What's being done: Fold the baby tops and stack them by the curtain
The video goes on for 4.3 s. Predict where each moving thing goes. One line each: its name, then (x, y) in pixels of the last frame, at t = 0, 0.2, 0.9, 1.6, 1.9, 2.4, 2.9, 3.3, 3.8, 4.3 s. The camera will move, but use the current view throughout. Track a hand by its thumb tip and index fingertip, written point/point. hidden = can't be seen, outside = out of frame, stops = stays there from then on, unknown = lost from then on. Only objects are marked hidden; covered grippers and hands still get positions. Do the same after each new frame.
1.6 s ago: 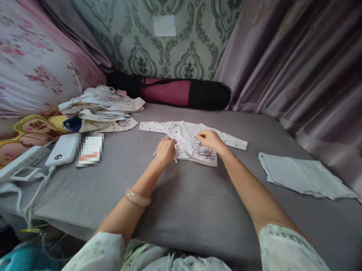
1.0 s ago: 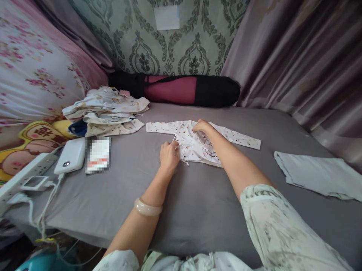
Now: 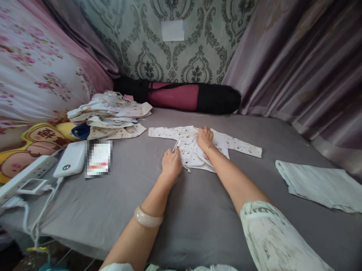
left hand: (176, 158)/(177, 149) (177, 157)/(177, 152) (175, 158)/(180, 151) (189, 156)/(190, 156) (193, 162)/(194, 162) (192, 160)/(197, 154) (193, 157)/(195, 157) (197, 157)/(196, 156) (201, 162)/(200, 155) (202, 164)/(201, 155)
right hand: (203, 132)/(200, 131) (200, 133)/(197, 132) (182, 136)/(186, 130) (196, 147)/(197, 146) (200, 158)/(197, 155) (197, 163)/(195, 165) (204, 155)/(207, 144) (204, 154)/(205, 146) (204, 144)/(206, 138) (207, 136)/(209, 131)

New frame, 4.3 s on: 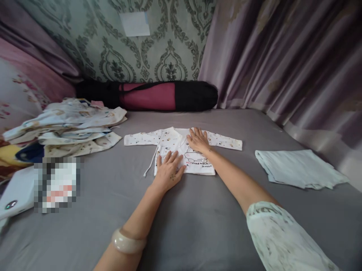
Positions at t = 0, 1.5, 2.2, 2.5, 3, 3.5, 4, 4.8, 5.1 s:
left hand: (184, 167)/(183, 157) (178, 164)/(167, 153) (179, 165)/(175, 154) (174, 161)/(173, 152) (176, 156)/(179, 147) (198, 143)/(201, 138) (208, 141)/(208, 136) (213, 147)/(210, 133) (214, 145)/(210, 133)
right hand: (188, 135)/(191, 129) (159, 139)/(162, 131) (188, 154)/(189, 144) (195, 145)/(193, 138) (185, 159)/(184, 148) (240, 139)/(237, 137) (239, 141)/(238, 140) (236, 126)/(238, 126) (228, 126)/(230, 125)

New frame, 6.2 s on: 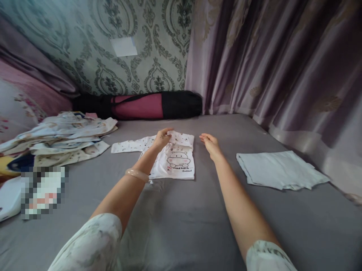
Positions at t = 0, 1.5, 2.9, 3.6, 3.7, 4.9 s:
right hand: (204, 137)/(200, 134) (174, 146)/(176, 140) (174, 143)/(180, 137) (167, 140)/(174, 135) (162, 140)/(167, 133) (143, 145)/(144, 139)

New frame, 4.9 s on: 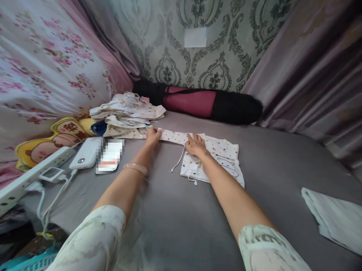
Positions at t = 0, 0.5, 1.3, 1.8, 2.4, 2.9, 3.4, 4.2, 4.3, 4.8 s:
left hand: (161, 132)/(160, 131) (162, 131)/(164, 131) (162, 134)/(164, 132) (162, 134)/(164, 131) (172, 124)/(174, 118) (211, 131)/(215, 127) (187, 135)/(191, 130) (195, 142)/(197, 138) (199, 141)/(200, 137) (210, 148)/(209, 141)
right hand: (188, 142)/(188, 135) (167, 171)/(167, 165) (175, 170)/(168, 171) (217, 147)/(211, 143) (209, 156)/(209, 148) (226, 146)/(219, 143) (223, 145)/(221, 144) (217, 152)/(220, 147) (217, 151)/(219, 144) (214, 153)/(212, 144)

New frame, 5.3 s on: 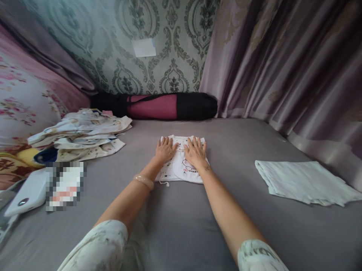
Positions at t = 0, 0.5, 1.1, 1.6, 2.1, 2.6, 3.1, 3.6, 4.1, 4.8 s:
white speckled baby top with cartoon print: (182, 158) (180, 158) (182, 156) (181, 158) (182, 159) (182, 159) (182, 160) (182, 170) (183, 160) (184, 155)
left hand: (177, 144)/(173, 138) (173, 143)/(169, 138) (160, 149)/(159, 145) (159, 169)/(152, 175) (158, 170)/(156, 169) (156, 176)/(158, 171) (155, 175)/(165, 173) (152, 188)/(160, 184) (157, 159)/(162, 153) (162, 148)/(163, 146)
right hand: (185, 146)/(188, 139) (190, 144)/(194, 138) (199, 145)/(201, 139) (206, 165)/(207, 158) (207, 178)/(204, 177) (206, 178)/(203, 176) (212, 179)/(197, 176) (219, 192)/(201, 192) (208, 159)/(199, 152) (204, 146)/(204, 147)

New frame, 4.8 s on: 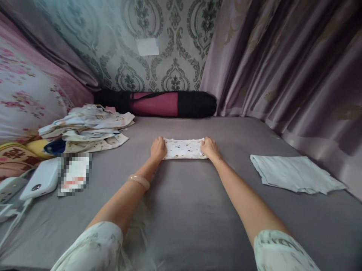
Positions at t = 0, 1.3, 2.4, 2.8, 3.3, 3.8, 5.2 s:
left hand: (164, 142)/(164, 141) (180, 146)/(179, 142) (179, 148)/(174, 142) (172, 146)/(169, 140) (171, 147)/(167, 141) (172, 148)/(170, 143) (159, 145)/(163, 136)
right hand: (203, 142)/(203, 143) (182, 148)/(180, 142) (187, 148)/(190, 142) (195, 146)/(198, 139) (196, 148)/(200, 141) (190, 149)/(194, 142) (174, 149)/(175, 142)

